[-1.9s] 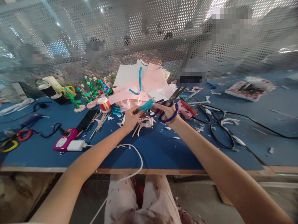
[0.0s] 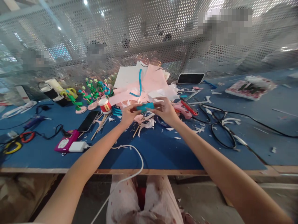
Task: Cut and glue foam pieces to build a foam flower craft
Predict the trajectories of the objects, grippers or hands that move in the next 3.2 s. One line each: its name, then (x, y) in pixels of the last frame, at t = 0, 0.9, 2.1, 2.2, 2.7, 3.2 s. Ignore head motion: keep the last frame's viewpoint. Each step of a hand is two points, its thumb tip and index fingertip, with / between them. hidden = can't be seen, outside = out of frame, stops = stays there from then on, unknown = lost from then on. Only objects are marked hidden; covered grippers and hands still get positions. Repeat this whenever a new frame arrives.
teal foam piece: (145, 108) (147, 108) (148, 111) (148, 113) (148, 110) (147, 111)
left hand: (143, 111)/(143, 106) (144, 113)/(143, 104) (142, 113)/(146, 110) stops
right hand: (150, 110)/(156, 100) (151, 110)/(154, 102) (152, 111)/(149, 111) (151, 113)/(151, 113) stops

